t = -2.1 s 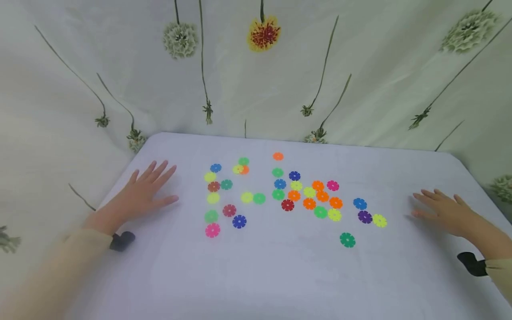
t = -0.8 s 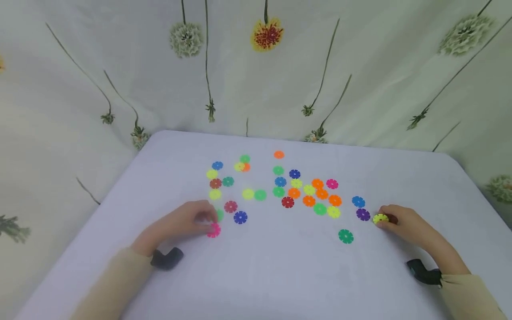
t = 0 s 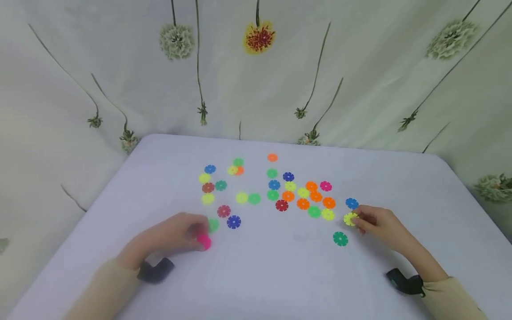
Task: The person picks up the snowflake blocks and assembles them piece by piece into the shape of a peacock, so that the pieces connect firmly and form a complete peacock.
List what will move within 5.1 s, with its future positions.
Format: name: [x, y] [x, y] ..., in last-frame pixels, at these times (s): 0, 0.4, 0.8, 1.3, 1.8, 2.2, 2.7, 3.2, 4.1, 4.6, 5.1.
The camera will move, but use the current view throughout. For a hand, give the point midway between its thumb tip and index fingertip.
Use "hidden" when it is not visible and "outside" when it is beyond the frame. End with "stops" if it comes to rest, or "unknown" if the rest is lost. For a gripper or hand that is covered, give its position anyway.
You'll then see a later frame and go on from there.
pink snowflake block: [205, 241] [270, 243] [276, 248] [275, 256] [268, 241] [269, 243] [270, 243] [269, 241] [276, 250] [276, 254] [274, 241]
yellow snowflake block: [350, 219] [295, 241] [289, 242] [285, 247] [280, 239] [281, 244] [280, 247] [280, 242] [286, 254] [286, 258] [286, 244]
dark green snowflake block: [341, 238] [341, 238] [341, 238] [341, 238] [341, 238] [337, 237] [334, 235] [330, 233] [293, 240] [288, 245] [285, 234]
left hand: [201, 241] [256, 241] [265, 245] [266, 251] [259, 242] [258, 240] [258, 240] [257, 238] [264, 246] [266, 249] [264, 240]
right hand: [340, 224] [288, 242] [278, 246] [272, 252] [324, 230] [322, 238] [321, 235] [319, 234] [286, 238] [276, 248] unknown

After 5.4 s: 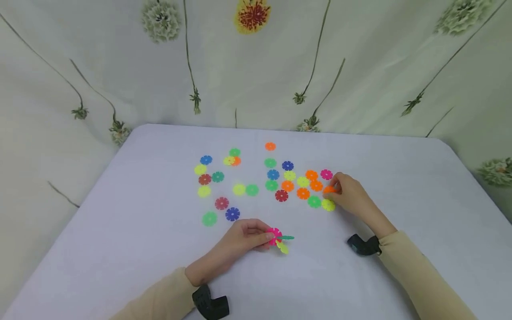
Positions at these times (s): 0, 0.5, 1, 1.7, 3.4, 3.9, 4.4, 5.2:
pink snowflake block: [274, 236] [275, 241] [272, 243] [275, 238] [270, 236] [273, 236] [277, 248] [274, 258]
yellow snowflake block: [282, 247] [280, 253] [278, 256] [276, 253] [268, 252] [270, 251] [271, 261] [265, 268]
dark green snowflake block: [286, 237] [289, 245] [286, 247] [285, 249] [278, 250] [279, 250] [280, 264] [273, 274]
orange snowflake block: [329, 190] [287, 231] [283, 236] [287, 239] [283, 241] [285, 239] [288, 257] [282, 269]
light green snowflake block: [314, 202] [314, 202] [314, 202] [312, 203] [280, 229] [281, 227] [289, 245] [286, 258]
blue snowflake block: [353, 191] [353, 191] [353, 191] [353, 191] [353, 191] [353, 190] [288, 223] [279, 248]
left hand: [263, 235] [266, 237] [266, 237] [266, 237] [262, 232] [261, 232] [266, 243] [264, 249]
right hand: [318, 193] [278, 231] [273, 237] [304, 205] [274, 226] [344, 191] [283, 220] [272, 246]

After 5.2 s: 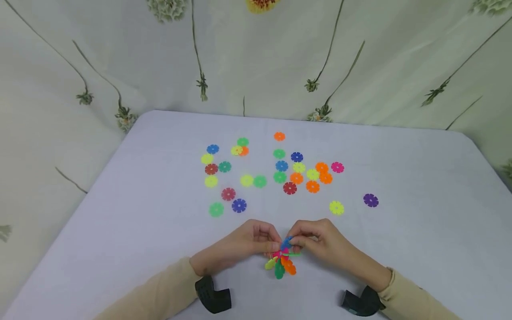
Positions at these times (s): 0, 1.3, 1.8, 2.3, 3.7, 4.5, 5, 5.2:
pink snowflake block: [281, 253] [288, 202] stops
yellow snowflake block: [271, 263] [286, 211] stops
dark green snowflake block: [279, 269] [294, 212] stops
orange snowflake block: [289, 265] [300, 206] stops
light green snowflake block: [293, 254] [299, 197] stops
blue snowflake block: [286, 244] [293, 193] stops
purple snowflake block: [371, 200] [371, 200] [373, 203] [370, 204] [308, 249] [306, 254] [308, 241] [309, 240]
light green snowflake block: [217, 209] [217, 209] [217, 209] [222, 210] [291, 243] [297, 248] [268, 216] [268, 216]
left hand: [271, 244] [255, 193] [206, 206] [215, 205] [281, 244] [283, 250] unknown
right hand: [279, 242] [352, 196] [358, 204] [352, 207] [294, 249] [292, 254] [294, 240] [294, 241]

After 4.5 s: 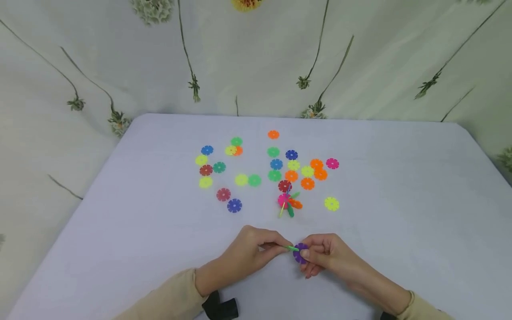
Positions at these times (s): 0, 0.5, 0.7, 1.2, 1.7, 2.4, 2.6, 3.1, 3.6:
purple snowflake block: [301, 253] [303, 240] [304, 240] [302, 240] [302, 243] [303, 243] [303, 242] [301, 234] [300, 238]
light green snowflake block: [293, 248] [263, 216] [263, 216] [263, 212] [275, 227] [291, 237] [292, 237] [291, 226] [288, 235]
right hand: [287, 254] [290, 240] [290, 240] [290, 243] [291, 248] [294, 246] [294, 244] [289, 241] [287, 243]

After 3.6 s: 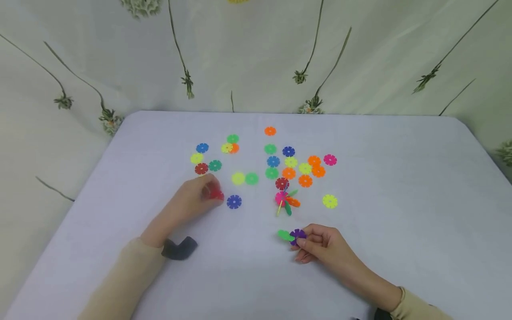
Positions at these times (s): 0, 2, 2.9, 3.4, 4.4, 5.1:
purple snowflake block: [298, 237] [295, 236] [293, 242] [294, 242] [296, 237] [308, 235]
light green snowflake block: [286, 236] [290, 248] [292, 258] [293, 257] [295, 252] [305, 250]
dark red snowflake block: [215, 192] [283, 238] [283, 250] [283, 249] [286, 245] [297, 239]
light green snowflake block: [252, 179] [252, 179] [280, 229] [284, 234] [286, 232] [296, 228]
right hand: [285, 242] [284, 237] [282, 243] [283, 243] [286, 237] [309, 171]

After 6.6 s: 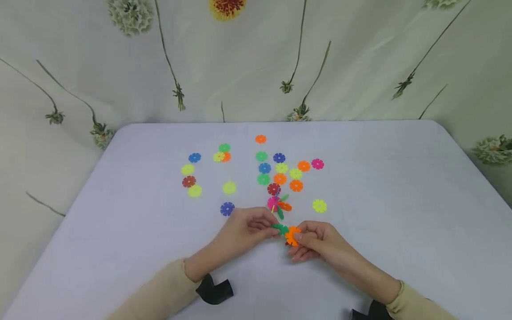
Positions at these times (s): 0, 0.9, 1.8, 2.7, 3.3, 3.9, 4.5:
dark green snowflake block: [281, 229] [285, 231] [283, 244] [283, 241] [283, 245] stops
orange snowflake block: [226, 157] [226, 157] [224, 170] [279, 225] [281, 229] stops
left hand: [268, 232] [222, 158] [216, 171] [267, 226] [269, 232] [271, 230] [275, 236]

